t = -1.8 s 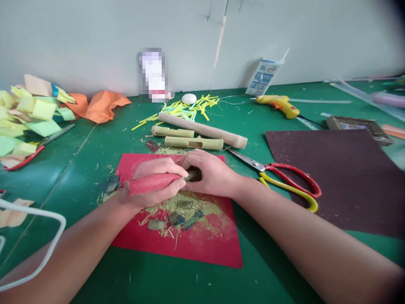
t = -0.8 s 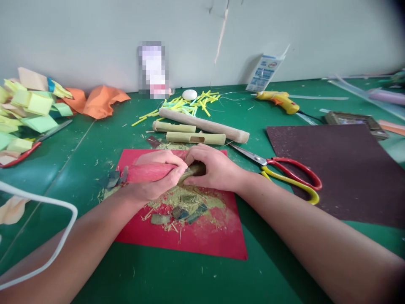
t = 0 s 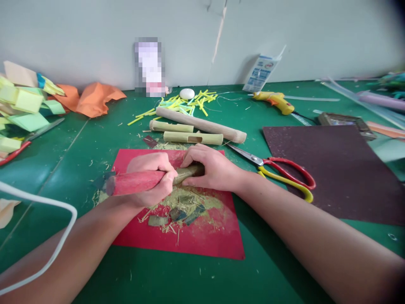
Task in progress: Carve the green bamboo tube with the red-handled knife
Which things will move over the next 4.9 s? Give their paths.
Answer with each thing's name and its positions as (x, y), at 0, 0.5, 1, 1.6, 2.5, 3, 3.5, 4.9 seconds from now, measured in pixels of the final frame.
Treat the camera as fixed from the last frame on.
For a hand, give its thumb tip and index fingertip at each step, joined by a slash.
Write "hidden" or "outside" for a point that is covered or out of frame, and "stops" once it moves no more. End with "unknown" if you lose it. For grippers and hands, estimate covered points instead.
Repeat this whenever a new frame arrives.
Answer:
red-handled carving knife: (143, 181) (159, 172) (159, 171) (160, 172) (154, 175) (161, 175) (148, 183) (157, 172)
dark green bamboo tube: (179, 176) (192, 171) (191, 171) (193, 170) (188, 173) (193, 171) (183, 174) (188, 171)
left hand: (173, 171)/(173, 180) (187, 171)/(189, 168) (188, 171)/(190, 166) (188, 170)/(191, 171) (184, 170)/(187, 171) (190, 171)/(193, 171) (178, 172)/(176, 180) (186, 167)/(186, 173)

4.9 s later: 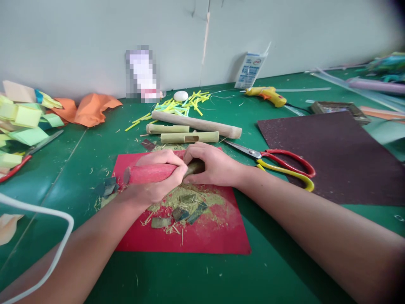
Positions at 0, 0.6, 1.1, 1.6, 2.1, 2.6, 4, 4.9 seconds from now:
red-handled carving knife: (156, 173) (137, 170) (136, 175) (135, 176) (136, 175) (143, 174) (147, 181) (159, 170)
dark green bamboo tube: (187, 171) (176, 177) (175, 178) (176, 178) (176, 177) (177, 177) (182, 174) (190, 171)
left hand: (184, 166)/(184, 172) (166, 161)/(170, 170) (165, 163)/(172, 171) (163, 165)/(169, 171) (163, 164)/(168, 171) (170, 167)/(173, 174) (178, 172)/(178, 180) (186, 167)/(190, 167)

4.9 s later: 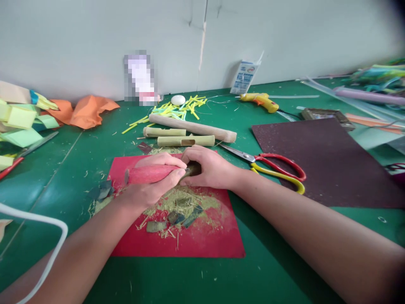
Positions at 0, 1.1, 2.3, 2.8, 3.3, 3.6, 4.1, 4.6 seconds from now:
red-handled carving knife: (155, 173) (137, 180) (130, 172) (144, 172) (148, 174) (149, 176) (148, 177) (149, 182)
dark green bamboo tube: (186, 173) (175, 177) (169, 168) (173, 179) (178, 177) stops
left hand: (182, 170)/(186, 170) (168, 168)/(173, 174) (160, 157)/(165, 161) (173, 167)/(174, 167) (177, 171)/(178, 168) (176, 171)/(180, 169) (174, 172)/(179, 168) (176, 174)/(181, 173)
right hand: (182, 181)/(184, 171) (183, 183)/(183, 170) (187, 169)/(178, 159) (190, 176)/(178, 168) (191, 177)/(178, 168) (190, 177)/(178, 168) (190, 177)/(177, 168) (186, 180)/(181, 171)

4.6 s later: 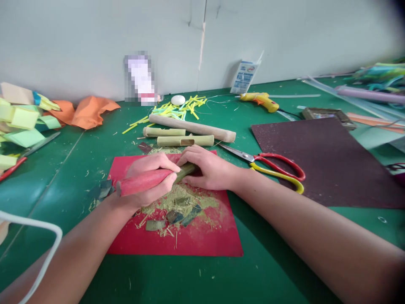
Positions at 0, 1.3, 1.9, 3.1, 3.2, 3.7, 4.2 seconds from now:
red-handled carving knife: (147, 182) (147, 173) (148, 175) (147, 169) (147, 166) (146, 165) (147, 169)
dark green bamboo tube: (178, 176) (170, 180) (172, 178) (168, 181) stops
left hand: (174, 173)/(179, 172) (170, 166)/(175, 163) (170, 169)/(176, 167) (170, 166)/(176, 165) stops

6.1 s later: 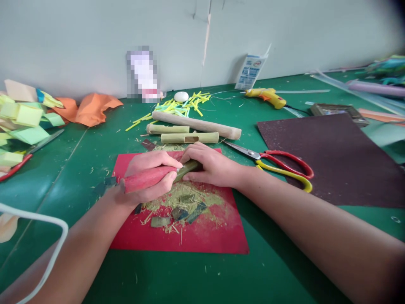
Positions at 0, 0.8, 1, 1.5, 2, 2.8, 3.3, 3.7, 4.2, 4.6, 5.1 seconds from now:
red-handled carving knife: (151, 178) (132, 182) (134, 184) (137, 171) (163, 172) (212, 137) (199, 147) (201, 158) stops
dark green bamboo tube: (178, 174) (174, 176) (175, 176) (175, 181) (181, 183) (179, 176) (180, 178) stops
left hand: (175, 171)/(183, 170) (161, 173)/(168, 175) (161, 173)/(168, 176) (165, 159)/(161, 143) (194, 172)/(183, 135) (166, 182)/(170, 174) (168, 183)/(173, 175) (171, 187)/(171, 178) stops
right hand: (184, 179)/(182, 169) (185, 179)/(184, 168) (185, 178)/(184, 168) (183, 175)/(184, 158) (178, 173)/(170, 157) (208, 115)/(196, 142) (172, 156)/(177, 153) (175, 165)/(178, 164) (177, 165)/(178, 167) (177, 165)/(178, 166) (176, 167)/(175, 170)

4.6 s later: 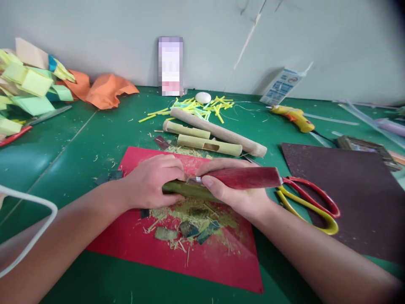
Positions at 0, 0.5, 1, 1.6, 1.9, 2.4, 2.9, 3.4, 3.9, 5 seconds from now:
red-handled carving knife: (233, 178) (230, 178) (246, 178) (237, 181) (231, 181) (239, 180) (260, 184) (244, 183) (231, 186) (233, 186)
right hand: (199, 176)/(200, 178) (197, 179)/(195, 181) (208, 176)/(211, 184) (202, 177)/(200, 180) (198, 179)/(196, 181) (202, 177)/(204, 184) (215, 174)/(221, 186) (204, 178)/(205, 182) (196, 181)/(196, 183) (195, 182)/(196, 183)

